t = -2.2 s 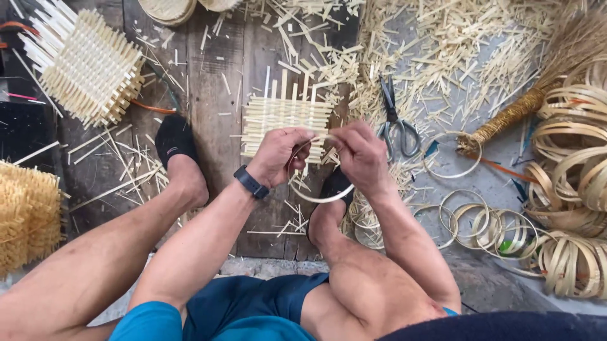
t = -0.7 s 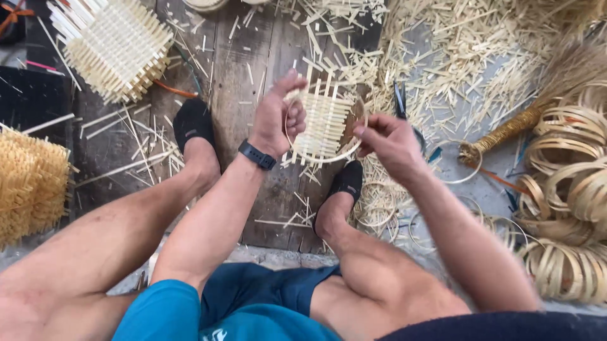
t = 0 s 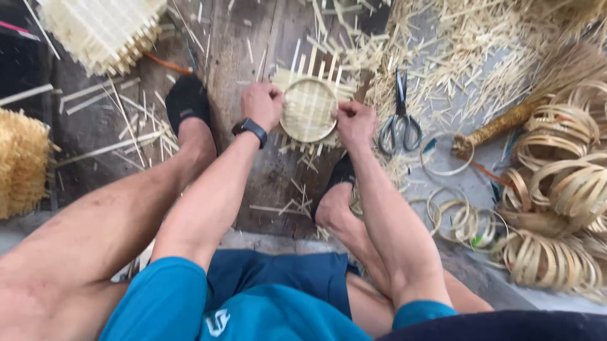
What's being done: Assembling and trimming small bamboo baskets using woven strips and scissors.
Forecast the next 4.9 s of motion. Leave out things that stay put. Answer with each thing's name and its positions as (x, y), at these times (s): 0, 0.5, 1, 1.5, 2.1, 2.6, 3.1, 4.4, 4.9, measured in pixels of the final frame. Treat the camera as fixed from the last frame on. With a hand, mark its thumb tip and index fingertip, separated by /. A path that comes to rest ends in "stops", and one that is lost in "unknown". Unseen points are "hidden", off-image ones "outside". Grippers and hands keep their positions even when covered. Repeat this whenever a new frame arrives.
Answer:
thin bamboo ring: (309, 110) (307, 114) (309, 113) (309, 113) (303, 118) (303, 127) (318, 105) (336, 108) (332, 119)
woven bamboo basket mat: (309, 109) (309, 109) (309, 109) (310, 116) (304, 121) (306, 130) (330, 109) (355, 104) (350, 115)
large metal scissors: (400, 116) (400, 116) (400, 116) (400, 116) (400, 116) (400, 116) (400, 116) (397, 136) (397, 137)
round wooden mold with block handle: hidden hidden hidden hidden hidden hidden (321, 105) (335, 108) (332, 119)
left hand: (284, 102)/(281, 100) (283, 102)/(280, 98) (286, 105)/(279, 99) (313, 82)/(313, 84) (310, 85)/(310, 82) (307, 88)/(302, 90) (311, 131)/(322, 127) (347, 120)/(321, 92) (340, 126)/(322, 95)
right hand: (335, 117)/(339, 111) (334, 117)/(339, 113) (333, 119)/(337, 116) (323, 126)/(317, 137) (322, 125)/(321, 132) (334, 103)/(334, 111) (415, 152)/(418, 149) (356, 158)/(375, 154) (372, 152)/(379, 151)

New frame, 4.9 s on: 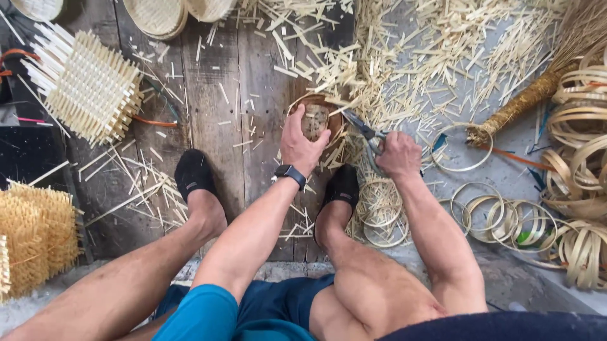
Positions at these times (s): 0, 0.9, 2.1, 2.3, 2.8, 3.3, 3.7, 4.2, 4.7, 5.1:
thin bamboo ring: (316, 122) (311, 118) (306, 123) (311, 128) (309, 125) (311, 130) (310, 129) (317, 142) (312, 141) (313, 133)
woven bamboo basket mat: (316, 122) (311, 118) (306, 123) (311, 128) (309, 125) (311, 130) (310, 129) (317, 142) (312, 141) (313, 133)
large metal scissors: (371, 135) (372, 125) (366, 128) (357, 126) (354, 123) (358, 128) (399, 113) stops
round wooden mold with block handle: (316, 122) (313, 119) (309, 124) (314, 129) (312, 127) (312, 130) (309, 132) (315, 146) (311, 141) (312, 132)
left hand: (326, 127)/(299, 101) (325, 140)/(323, 104) (321, 138)/(307, 103) (322, 142)/(320, 110) (321, 146)/(325, 125) (317, 152)/(326, 138) (302, 102)/(298, 102) (314, 117)/(312, 115) (289, 141)/(291, 140) (297, 148)/(301, 147)
right hand: (380, 143)/(388, 141) (372, 136)/(395, 132) (377, 140)/(388, 138) (360, 142)/(381, 130) (356, 138)/(377, 127) (371, 138)/(383, 128) (387, 145)/(414, 133) (340, 137)/(340, 138) (335, 146)/(334, 147) (331, 151)/(327, 152)

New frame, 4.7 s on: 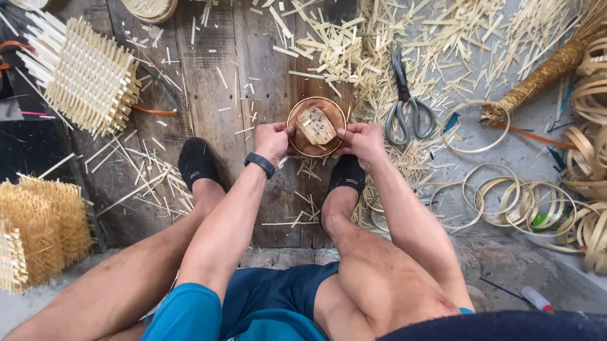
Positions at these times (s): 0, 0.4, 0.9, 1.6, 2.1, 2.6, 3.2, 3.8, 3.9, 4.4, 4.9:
thin bamboo ring: (317, 127) (318, 118) (317, 128) (301, 136) (291, 125) (293, 125) hidden hidden hidden hidden hidden
woven bamboo basket mat: (317, 127) (318, 118) (317, 128) (301, 136) (291, 125) (293, 125) hidden hidden hidden hidden hidden
round wooden mold with block handle: (316, 127) (317, 117) (329, 136) (330, 142) (349, 146) (348, 143) (343, 140) (296, 121) (296, 118) (297, 111) hidden
woven bamboo basket mat: (87, 74) (87, 74) (87, 74) (87, 74) (87, 74) (87, 74) (87, 74) (87, 74) (65, 57) outside (303, 107)
left hand: (293, 128)/(296, 126) (301, 135)/(305, 133) (307, 119)/(309, 111) (287, 113)/(289, 108) (260, 102)/(264, 101) (266, 121)/(262, 115) (264, 23)/(267, 17) (171, 85)/(138, 61) (131, 85)/(82, 62) outside (290, 159)/(298, 146)
right hand: (340, 132)/(340, 133) (336, 137)/(333, 138) (320, 144)/(336, 134) (333, 148)/(342, 143) (361, 153)/(354, 147) (362, 146)/(354, 139) (358, 142)/(350, 137) (321, 126)/(318, 122) (327, 125)/(324, 126) (336, 118)/(328, 120) (327, 115)/(330, 105)

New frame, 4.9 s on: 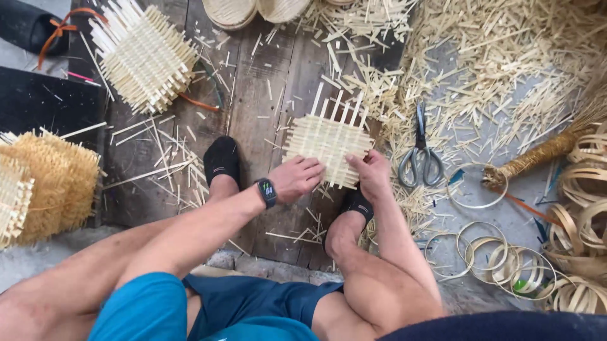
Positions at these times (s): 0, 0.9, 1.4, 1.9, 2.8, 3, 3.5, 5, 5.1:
woven bamboo basket mat: (329, 144) (324, 143) (322, 146) (316, 149) (333, 146) stops
thin bamboo ring: (476, 186) (476, 186) (476, 186) (476, 186) (370, 187) (359, 200) (361, 193) (339, 146) (340, 148)
left hand: (309, 185)/(321, 175) (309, 171)/(307, 167) (316, 176)/(316, 174) (313, 178)/(312, 175) (368, 151)/(370, 159) (362, 133)/(361, 162) (352, 124)/(361, 159) (314, 134)/(313, 133) (315, 135)/(313, 133)
right hand: (348, 156)/(351, 149) (345, 154)/(352, 150) (346, 157)/(356, 152) (421, 159)/(423, 159) (383, 165)/(388, 152) (368, 171)/(367, 163) (366, 161)/(371, 146) (364, 148)/(371, 145) (365, 148)/(371, 147)

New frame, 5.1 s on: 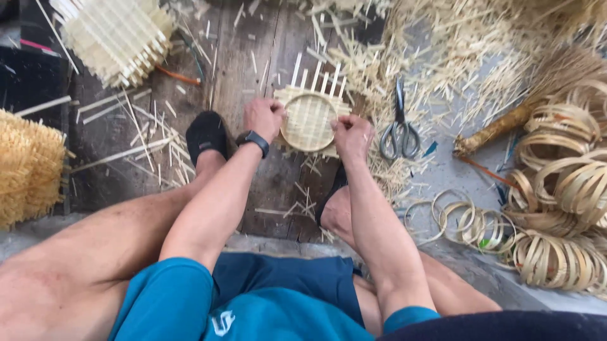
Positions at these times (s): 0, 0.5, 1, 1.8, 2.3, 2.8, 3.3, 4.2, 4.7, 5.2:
large metal scissors: (399, 122) (399, 122) (399, 122) (399, 122) (399, 122) (399, 122) (399, 122) (370, 155) (358, 136) (355, 130)
woven bamboo basket mat: (309, 120) (309, 120) (309, 120) (316, 131) (311, 123) (306, 132) (323, 111) (327, 97) (333, 106) (333, 114)
thin bamboo ring: (309, 122) (308, 119) (310, 122) (313, 132) (309, 125) (305, 131) (315, 107) (312, 102) (319, 112) (318, 120)
left hand: (283, 109)/(281, 108) (282, 110)/(279, 108) (283, 112)/(279, 106) (311, 94)/(316, 96) (313, 92)/(313, 94) (308, 92)/(303, 93) (317, 130)/(321, 128) (325, 110)/(323, 79) (333, 122)/(322, 90) (324, 131)/(331, 101)
right hand: (335, 121)/(340, 119) (334, 120)/(340, 119) (334, 122)/(340, 121) (301, 147)/(296, 159) (334, 116)/(338, 119) (327, 114)/(334, 122) (418, 150)/(421, 154) (364, 167)/(382, 169) (366, 149)/(375, 145) (358, 141)/(377, 136)

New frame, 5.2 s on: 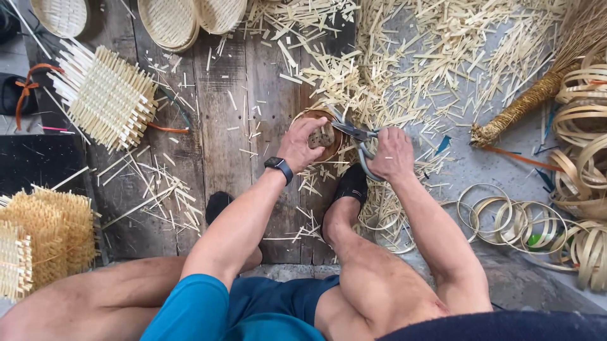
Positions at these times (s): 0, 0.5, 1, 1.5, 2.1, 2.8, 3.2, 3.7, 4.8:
large metal scissors: (360, 135) (354, 133) (361, 137) (360, 136) (356, 136) (349, 136) (351, 133) (352, 134) (402, 125)
left hand: (320, 147)/(319, 117) (325, 151)/(325, 123) (316, 154)/(313, 113) (316, 149)/(305, 117) (302, 154)/(321, 127) (318, 154)/(321, 133) (314, 156)/(317, 124) (308, 163)/(319, 147) (302, 121)/(304, 120)
right hand: (363, 148)/(384, 138) (363, 146)/(379, 137) (368, 147)/(384, 145) (369, 146)/(383, 141) (367, 145)/(380, 139) (356, 147)/(376, 134) (357, 148)/(375, 134) (360, 148)/(376, 135) (341, 148)/(338, 147)

